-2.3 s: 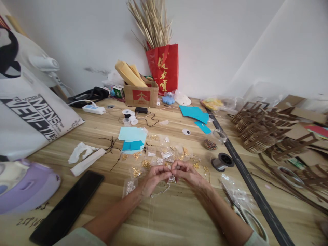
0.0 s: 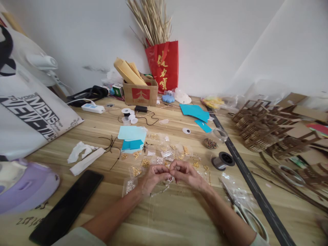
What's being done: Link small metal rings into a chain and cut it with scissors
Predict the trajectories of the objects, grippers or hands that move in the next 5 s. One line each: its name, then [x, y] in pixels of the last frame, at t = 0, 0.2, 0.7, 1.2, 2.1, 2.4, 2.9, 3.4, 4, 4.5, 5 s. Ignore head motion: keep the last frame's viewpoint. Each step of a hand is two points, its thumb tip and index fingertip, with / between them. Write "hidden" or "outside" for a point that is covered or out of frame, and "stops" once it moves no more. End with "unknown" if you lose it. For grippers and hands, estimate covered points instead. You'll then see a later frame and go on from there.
left hand: [173, 176]/[171, 176] [172, 174]/[171, 174] [169, 169]/[168, 172] [168, 168]/[167, 170] [168, 168]/[166, 171] [168, 169]/[167, 172] [169, 169]/[168, 172] [172, 172]/[169, 176] [173, 174]/[169, 177] [170, 176]/[169, 181] [172, 178]/[170, 181]

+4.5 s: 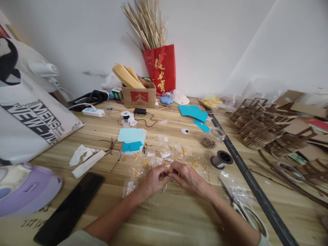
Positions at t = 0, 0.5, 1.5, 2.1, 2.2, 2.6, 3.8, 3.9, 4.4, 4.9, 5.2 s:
left hand: [169, 176]/[168, 181] [171, 177]/[170, 181] [170, 174]/[168, 178] [167, 170]/[164, 173] [166, 170]/[163, 172] [167, 170]/[164, 173] [172, 173]/[168, 174] [173, 174]/[169, 174] [174, 177]/[171, 178] [174, 178]/[171, 178] [171, 175]/[167, 176]
right hand: [170, 175]/[171, 177] [170, 171]/[169, 173] [174, 177]/[173, 178] [174, 170]/[175, 174] [174, 169]/[175, 174] [173, 172]/[173, 176] [173, 170]/[173, 173] [172, 170]/[172, 173] [171, 170]/[171, 174] [169, 172]/[169, 175] [173, 167]/[170, 159]

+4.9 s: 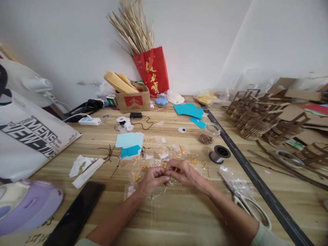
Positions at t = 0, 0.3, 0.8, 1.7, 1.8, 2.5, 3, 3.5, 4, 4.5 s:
left hand: [172, 178]/[170, 179] [169, 176]/[166, 177] [167, 174]/[164, 174] [168, 175]/[165, 175] [169, 175]/[165, 175] [169, 173]/[165, 175] [167, 172]/[164, 174] [167, 171]/[163, 173] [166, 171]/[162, 172] [165, 171]/[160, 170]
right hand: [167, 173]/[167, 176] [171, 167]/[167, 160] [168, 173]/[166, 175] [170, 173]/[169, 177] [170, 173]/[170, 177] [168, 173]/[169, 177] [168, 172]/[169, 177] [172, 176]/[166, 179] [170, 177]/[164, 177] [167, 174]/[165, 177]

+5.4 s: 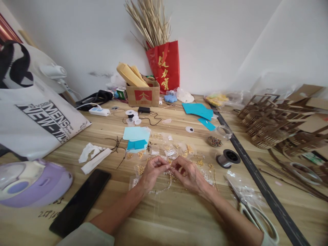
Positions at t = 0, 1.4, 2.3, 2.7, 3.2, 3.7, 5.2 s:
left hand: [171, 167]/[167, 166] [172, 169]/[170, 168] [174, 170]/[173, 170] [173, 169]/[172, 172] [175, 170]/[172, 171] [174, 169]/[172, 172] [178, 172]/[175, 177]
right hand: [173, 170]/[173, 170] [175, 170]/[175, 174] [174, 170]/[174, 175] [175, 170]/[176, 176] [176, 170]/[177, 175] [176, 170]/[177, 175] [177, 175]/[173, 181]

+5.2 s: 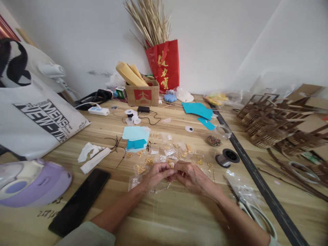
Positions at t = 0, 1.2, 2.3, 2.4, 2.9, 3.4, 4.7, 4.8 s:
right hand: [176, 174]/[172, 180] [177, 171]/[178, 177] [176, 172]/[176, 176] stops

